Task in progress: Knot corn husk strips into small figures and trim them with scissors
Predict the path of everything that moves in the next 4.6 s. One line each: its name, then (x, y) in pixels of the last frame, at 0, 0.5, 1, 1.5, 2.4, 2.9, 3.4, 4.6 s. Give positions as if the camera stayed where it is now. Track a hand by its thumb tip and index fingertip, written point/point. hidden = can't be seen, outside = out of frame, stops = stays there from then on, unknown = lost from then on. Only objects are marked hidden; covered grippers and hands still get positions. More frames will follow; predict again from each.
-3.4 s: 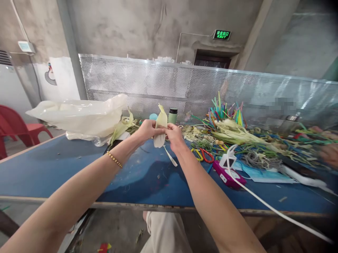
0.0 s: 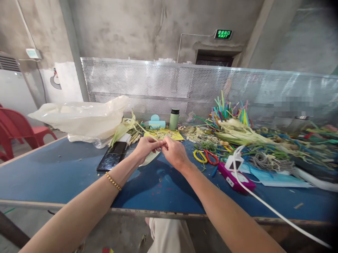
narrow corn husk strip: (151, 135) (160, 139) (171, 137) (167, 136) (159, 131) (158, 131) stops
left hand: (166, 142)/(162, 146) (167, 147)/(166, 150) (171, 154)/(169, 157) (164, 149)/(162, 152) (160, 146)/(159, 150) (161, 146)/(159, 150) (162, 150)/(157, 153) (163, 150)/(158, 153)
right hand: (162, 145)/(163, 146) (164, 139)/(163, 142) (172, 134)/(174, 139) (166, 137)/(169, 143) (163, 147)/(163, 149) stops

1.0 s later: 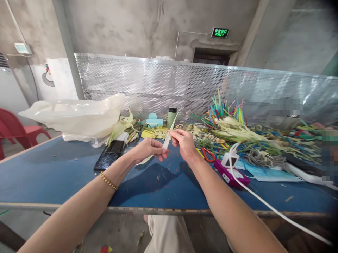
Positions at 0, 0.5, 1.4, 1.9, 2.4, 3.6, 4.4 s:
narrow corn husk strip: (169, 135) (165, 134) (157, 129) (156, 129) (156, 131) (154, 130) (165, 132)
left hand: (169, 152)/(167, 155) (162, 147)/(160, 150) (158, 144)/(157, 148) (159, 144)/(157, 148) (159, 148)/(155, 151) (161, 148)/(155, 151) (161, 151)/(159, 153)
right hand: (170, 132)/(172, 137) (164, 135)/(167, 141) (161, 145)/(161, 147) (160, 145)/(161, 148) (161, 149)/(161, 150) (161, 147)/(162, 149) (166, 141)/(165, 143)

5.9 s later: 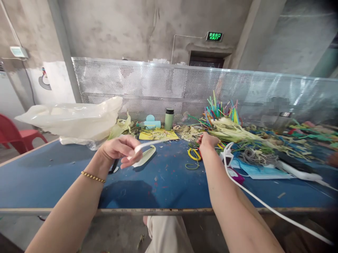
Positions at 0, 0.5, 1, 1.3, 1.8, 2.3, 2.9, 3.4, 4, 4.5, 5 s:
wide corn husk leaf: (145, 157) (145, 157) (145, 157) (145, 157) (145, 157) (145, 157) (145, 157) (145, 157) (144, 157) (152, 154) (154, 140)
narrow corn husk strip: (151, 143) (160, 138) (162, 139) (165, 135) (163, 139) (165, 150) (165, 152) (160, 149) (168, 157) (164, 158) (164, 158)
left hand: (136, 155)/(128, 161) (158, 152)/(154, 154) (160, 153)/(156, 155) (162, 154)/(158, 157) (159, 148)/(154, 152) (157, 141)/(154, 149) (162, 161)/(158, 162) (160, 159)/(154, 160) (145, 152)/(140, 155) (153, 149)/(149, 152) (151, 140)/(147, 144)
right hand: (202, 133)/(202, 132) (191, 132)/(191, 133) (188, 132)/(188, 132) (157, 137)/(159, 143) (168, 129)/(167, 136) (162, 134)/(165, 141) (168, 131)/(168, 138) (180, 123)/(174, 133) (166, 143)/(172, 150) (159, 145)/(164, 148) (171, 129)/(169, 135)

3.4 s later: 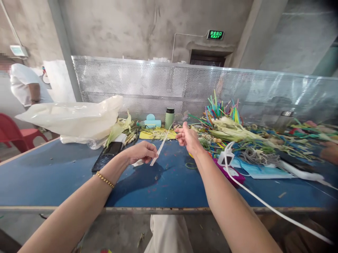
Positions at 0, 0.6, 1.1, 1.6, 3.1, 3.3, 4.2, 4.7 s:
wide corn husk leaf: (139, 162) (143, 156) (152, 153) (155, 139) (142, 133) (142, 133) (128, 126) (131, 126)
narrow corn husk strip: (160, 148) (168, 156) (165, 157) stops
red and yellow handled scissors: (203, 153) (203, 153) (203, 153) (203, 153) (195, 152) (194, 152) (196, 143) (188, 143)
left hand: (160, 159)/(154, 159) (145, 151)/(140, 154) (153, 149)/(150, 151) (151, 139)/(147, 143) (153, 139)/(150, 140) (154, 139)/(150, 142) (142, 130)/(139, 130) (145, 131)/(141, 133)
right hand: (181, 123)/(174, 132) (166, 142)/(172, 149) (159, 144)/(165, 147) (171, 128)/(170, 134) (194, 146)/(193, 146) (197, 150)/(196, 147) (197, 145)/(199, 139) (186, 141)/(191, 133)

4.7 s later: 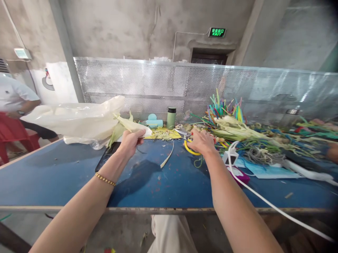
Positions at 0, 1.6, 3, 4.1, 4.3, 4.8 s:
wide corn husk leaf: (133, 126) (127, 127) (126, 128) (130, 127) (128, 127) (136, 130)
red and yellow handled scissors: (191, 143) hidden (159, 147) (162, 147) (170, 138) (154, 149)
short green cord: (198, 162) hidden (171, 180) stops
left hand: (148, 131)/(144, 133) (144, 125)/(139, 126) (147, 126)/(143, 128) (151, 127)/(148, 130) (149, 126)/(146, 128) (152, 131)/(149, 130)

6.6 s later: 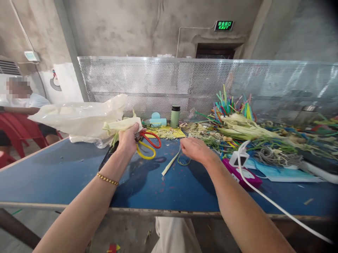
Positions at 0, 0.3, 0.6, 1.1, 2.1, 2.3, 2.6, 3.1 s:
wide corn husk leaf: (124, 124) (124, 125) (123, 125) (139, 129) (147, 130) (147, 130) (150, 132) (158, 131)
narrow corn husk strip: (171, 163) (160, 152) (182, 134) hidden hidden hidden hidden hidden
red and yellow handled scissors: (145, 143) (146, 144) (144, 143) (152, 154) (173, 145) (181, 147) (182, 152) (183, 157)
short green cord: (183, 162) (182, 163) (181, 165) (174, 171) stops
left hand: (140, 124)/(137, 122) (141, 125)/(138, 123) (139, 124)/(137, 122) (153, 134)/(153, 133) (159, 140)/(155, 139) (158, 141)/(153, 140) (162, 145)/(158, 143) (163, 139)/(160, 144)
right hand: (184, 149)/(181, 150) (169, 150)/(167, 152) (178, 131)/(181, 132) (182, 132)/(185, 134) (169, 145)/(171, 142) (177, 147)/(180, 143) (175, 142)/(177, 143) (162, 142)/(165, 145)

